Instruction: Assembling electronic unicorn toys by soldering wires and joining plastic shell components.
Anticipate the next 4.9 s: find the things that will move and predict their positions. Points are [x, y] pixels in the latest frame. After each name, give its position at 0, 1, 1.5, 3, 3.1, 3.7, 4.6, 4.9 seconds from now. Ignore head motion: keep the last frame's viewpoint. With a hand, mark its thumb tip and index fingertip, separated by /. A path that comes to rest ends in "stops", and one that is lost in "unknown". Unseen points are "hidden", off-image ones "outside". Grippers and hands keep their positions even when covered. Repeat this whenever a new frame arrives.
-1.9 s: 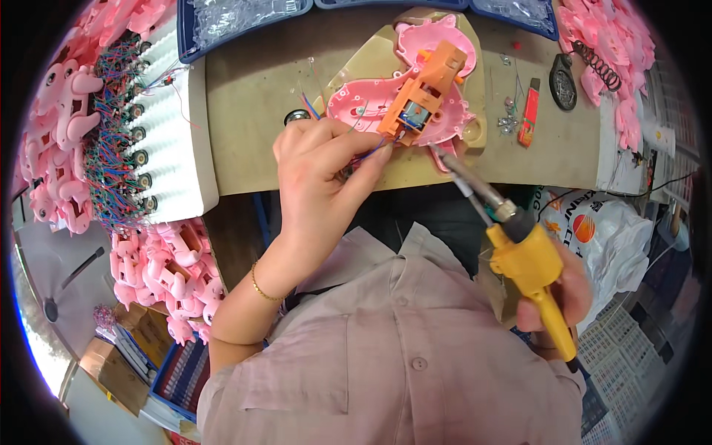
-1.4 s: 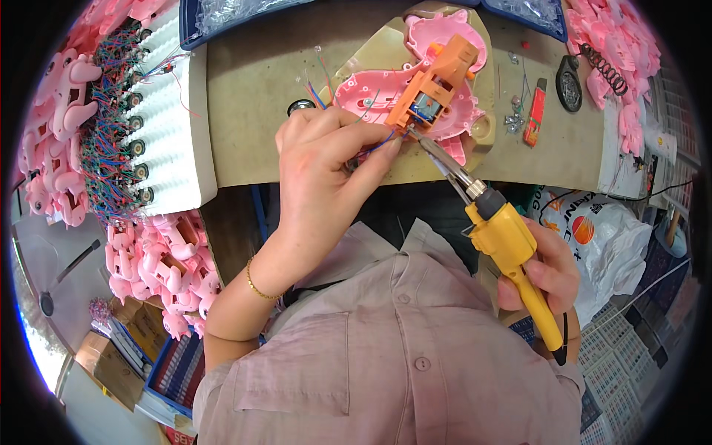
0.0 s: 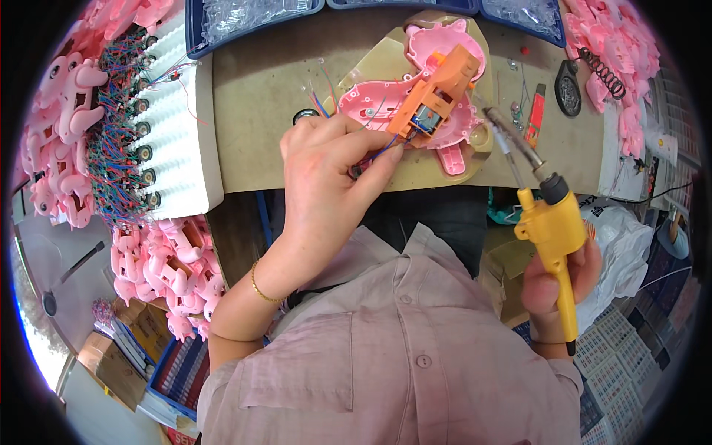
yellow soldering iron: [553, 225] [533, 230] [523, 222] [564, 211] [561, 214] [527, 236] [534, 230] [562, 210]
wire harness with small speaker: [324, 115] [333, 109] [332, 110] [332, 109] [329, 110] [347, 105] [346, 103] [393, 144]
left hand: [392, 156]/[385, 147] [394, 154]/[389, 149] [394, 152]/[388, 148] [398, 155]/[398, 145] [397, 156]/[399, 144] [405, 154]/[403, 142] [405, 155]/[402, 145] [370, 139]/[371, 105]
right hand: [537, 297]/[578, 214] [519, 292]/[579, 234] [515, 289]/[545, 228] [562, 279]/[593, 219] [559, 285]/[591, 223] [511, 291]/[562, 242] [521, 290]/[565, 231] [555, 267]/[587, 217]

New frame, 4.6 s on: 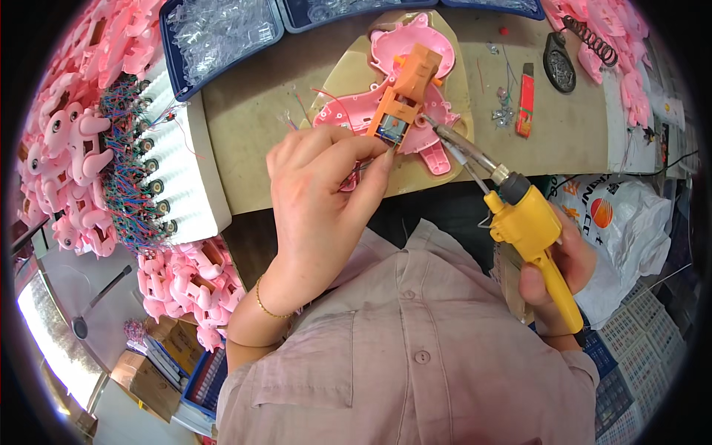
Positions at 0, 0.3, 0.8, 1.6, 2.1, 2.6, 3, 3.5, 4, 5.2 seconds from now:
yellow soldering iron: [526, 222] [560, 197] [595, 172] [543, 201] [515, 205] [518, 209] [515, 210] [630, 160] [611, 89] [626, 91]
orange motor gearbox: [404, 97] [404, 97] [422, 65] [369, 108] [369, 106] [369, 106] [369, 106] [369, 106] [369, 106] [367, 131]
wire harness with small speaker: [315, 125] [351, 162] [351, 162] [346, 153] [348, 152] [346, 150] [346, 151] hidden hidden [304, 196]
left hand: [381, 164]/[376, 155] [330, 160]/[322, 129] [417, 97]/[421, 82] [388, 136]/[378, 137] [386, 138]/[373, 139] [384, 137]/[370, 141] [385, 135]/[368, 142] [354, 148]/[343, 147] [350, 136]/[348, 138] [307, 169]/[298, 171]
right hand: [518, 287]/[559, 221] [556, 259]/[589, 201] [606, 212]/[618, 176] [536, 267]/[583, 203] [510, 268]/[552, 213] [510, 266]/[556, 206] [508, 286]/[542, 207] [620, 195]/[634, 162] [570, 96]/[577, 90] [378, 84]/[370, 75]

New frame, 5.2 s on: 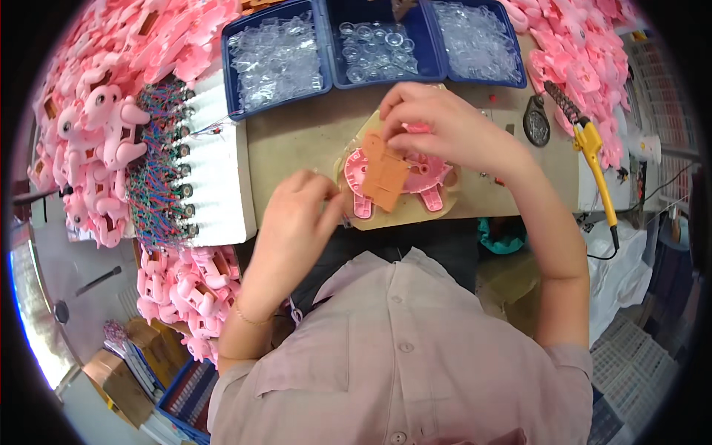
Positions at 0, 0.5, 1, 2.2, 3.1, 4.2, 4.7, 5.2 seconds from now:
orange motor gearbox: [385, 172] [429, 187] [403, 198] [403, 198] [414, 170] [396, 215] stops
wire harness with small speaker: [343, 211] [372, 151] [353, 158] [350, 162] [355, 123] hidden hidden [351, 135]
left hand: [340, 195]/[332, 196] [355, 174]/[354, 161] [351, 180]/[346, 166] [347, 204]/[351, 174] [358, 144]/[349, 131] [352, 118]/[350, 114] [368, 134]/[362, 130] [351, 107]/[363, 111]
right hand: [400, 139]/[394, 131] [466, 178]/[466, 163] [375, 176]/[367, 165] [358, 167]/[357, 152] [444, 160]/[443, 150] [375, 85]/[387, 50] [364, 111]/[364, 95] [423, 190]/[420, 179]

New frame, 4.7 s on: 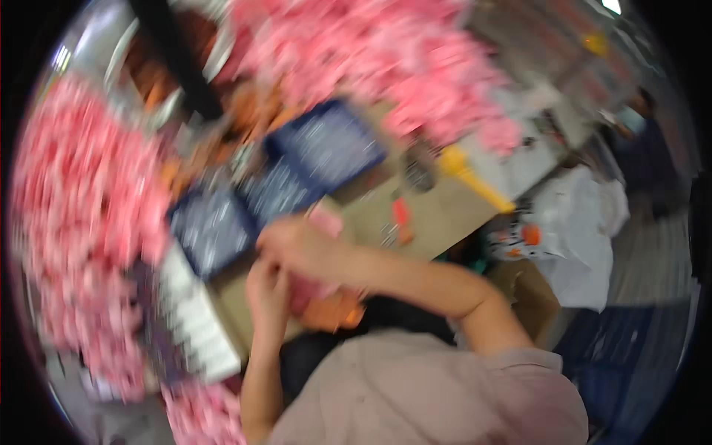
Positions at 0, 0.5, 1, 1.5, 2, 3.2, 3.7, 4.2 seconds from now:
orange motor gearbox: [332, 311] [332, 311] [332, 311] [332, 311] [332, 311] [318, 285] [316, 285] [329, 274]
wire harness with small speaker: hidden [274, 273] [303, 266] [300, 266] [300, 265] [279, 275] stops
left hand: [287, 265]/[284, 263] [264, 255]/[274, 252] [301, 272]/[292, 252] [297, 267]/[291, 264] [297, 268]/[294, 266] [279, 292]/[267, 275] [305, 323]/[298, 302] [320, 294]/[316, 270]
right hand: [270, 256]/[266, 244] [333, 287]/[328, 282] [348, 278]/[339, 271] [320, 279]/[314, 273] [322, 274]/[317, 268] [344, 287]/[310, 269] [342, 284]/[309, 268] [350, 276]/[332, 253]

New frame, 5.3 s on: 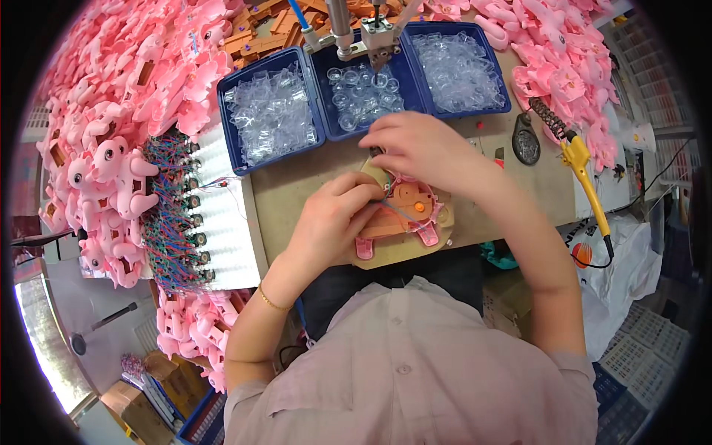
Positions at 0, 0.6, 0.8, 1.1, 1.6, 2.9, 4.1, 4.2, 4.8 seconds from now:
wire harness with small speaker: [385, 187] [394, 185] [395, 183] [395, 180] [388, 183] [398, 203] [389, 207] stops
left hand: [370, 206]/[373, 194] [371, 202]/[370, 195] [370, 198]/[370, 193] [368, 195]/[370, 190] [367, 196]/[370, 188] [385, 239]/[387, 212] [397, 243]/[410, 223] [394, 247]/[409, 226] [397, 249]/[407, 227]
right hand: [384, 155]/[372, 141] [425, 169]/[422, 155] [424, 172]/[423, 160] [418, 170]/[414, 159] [411, 166]/[413, 156] [435, 206]/[434, 187] [452, 243]/[456, 237] [450, 209]/[450, 201] [440, 211]/[441, 203]

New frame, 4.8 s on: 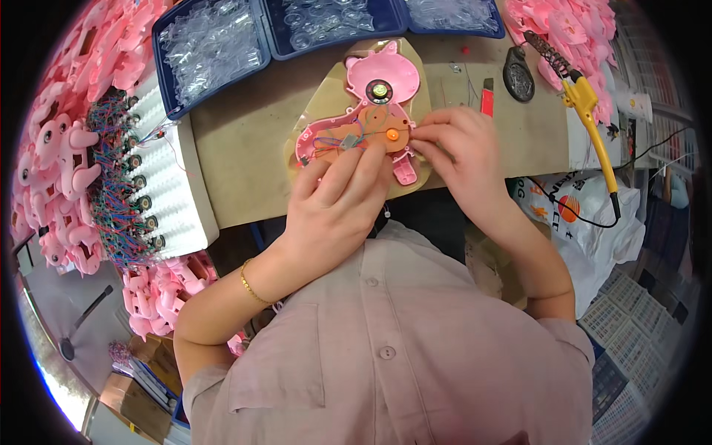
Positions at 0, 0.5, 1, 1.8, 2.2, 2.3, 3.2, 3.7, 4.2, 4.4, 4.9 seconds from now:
clear plastic dome: hidden hidden hidden hidden hidden hidden [470, 131] [468, 130] [420, 145] [420, 145] [427, 150]
pink unicorn shell half with legs and eye: hidden hidden hidden hidden hidden hidden hidden [129, 29] [35, 167] [137, 209] [207, 206]
left hand: [365, 189]/[377, 161] [368, 191]/[378, 165] [366, 194]/[378, 164] [304, 238]/[313, 185] unknown
right hand: [419, 143]/[420, 132] [422, 146]/[422, 134] [422, 138]/[426, 130] [319, 16]/[323, 19] [348, 9]/[357, 8] [382, 30]/[387, 24] [450, 143]/[461, 119] [459, 148]/[471, 121] [417, 162]/[428, 137] [422, 163]/[431, 132] [261, 290]/[264, 157]

